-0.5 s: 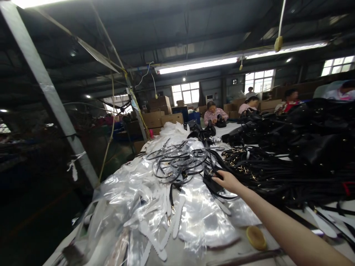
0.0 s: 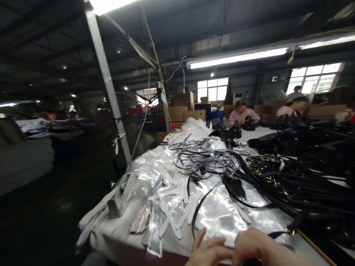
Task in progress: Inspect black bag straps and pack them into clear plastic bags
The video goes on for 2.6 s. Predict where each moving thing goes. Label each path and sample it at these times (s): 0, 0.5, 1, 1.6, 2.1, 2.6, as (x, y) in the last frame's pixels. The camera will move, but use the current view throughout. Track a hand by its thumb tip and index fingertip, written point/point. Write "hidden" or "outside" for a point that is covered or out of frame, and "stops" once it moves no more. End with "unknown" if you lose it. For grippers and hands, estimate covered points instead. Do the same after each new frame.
black bag strap with metal clasps: (261, 238) (240, 187) (232, 203) (219, 202) (214, 203) (216, 202)
long clear plastic sleeve bag: hidden (197, 262) outside outside outside outside
left hand: outside (196, 235)/(202, 252) outside outside outside outside
right hand: outside (249, 172)/(252, 178) (229, 188)/(225, 192) (205, 237)/(198, 238) (202, 237)/(193, 240) (202, 230)/(194, 226)

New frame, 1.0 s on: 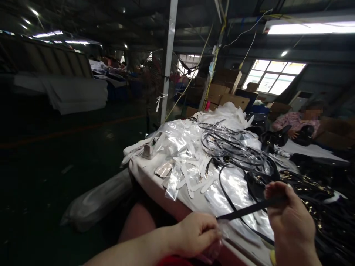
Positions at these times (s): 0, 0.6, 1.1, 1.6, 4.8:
black bag strap with metal clasps: (272, 202) (261, 194) (251, 192) (252, 192) hidden
long clear plastic sleeve bag: (216, 244) (201, 227) (206, 224) (211, 225) hidden
left hand: (224, 236)/(219, 248) (204, 226)/(200, 232) (206, 231)/(209, 232) (215, 234)/(218, 231) (171, 165)/(164, 161)
right hand: (270, 188)/(262, 189) (230, 211)/(221, 208) (226, 209)/(214, 206) (227, 204)/(215, 197) unknown

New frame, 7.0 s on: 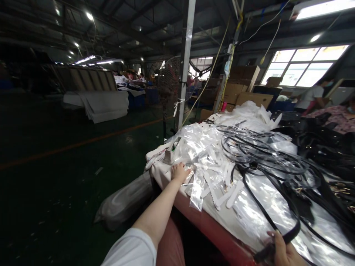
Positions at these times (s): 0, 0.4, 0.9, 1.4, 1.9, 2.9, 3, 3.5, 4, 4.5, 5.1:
black bag strap with metal clasps: (293, 207) (310, 212) (289, 208) (300, 207) (305, 208) (310, 209) (305, 208) (303, 212) (278, 214) (283, 224) (276, 216)
long clear plastic sleeve bag: (256, 256) (260, 260) (255, 256) (246, 250) (244, 243) (237, 238) (242, 240) (240, 232) (257, 229) (250, 247) (229, 247)
left hand: (190, 169)/(185, 166) (210, 197)/(208, 189) (259, 239)/(264, 263) (251, 234)/(249, 262) (248, 227)/(250, 249) (245, 225)/(245, 243) (248, 224)/(252, 243) (250, 221)/(249, 239) (262, 212)/(267, 232) (264, 222)/(274, 249) (264, 214)/(267, 234)
right hand: (275, 233)/(268, 235) (292, 231)/(276, 226) (288, 226)/(276, 219) (296, 211)/(287, 204) (284, 208)/(273, 202) (316, 194)/(308, 197) (308, 193)/(301, 198) (312, 198)/(299, 198) (275, 205)/(271, 207) (301, 198)/(297, 206) (307, 193)/(289, 200)

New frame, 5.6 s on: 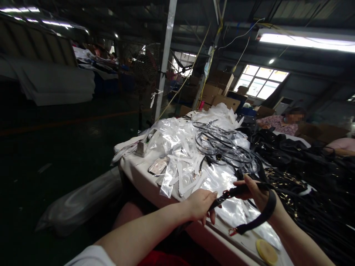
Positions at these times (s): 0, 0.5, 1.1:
black bag strap with metal clasps: (225, 197) (230, 189) (234, 191)
long clear plastic sleeve bag: (186, 225) (195, 218) (191, 218)
left hand: (219, 191)/(221, 210) (240, 198)/(230, 206) (231, 184)/(231, 202)
right hand: (243, 174)/(235, 183) (252, 167)/(246, 178) (263, 166)/(253, 174)

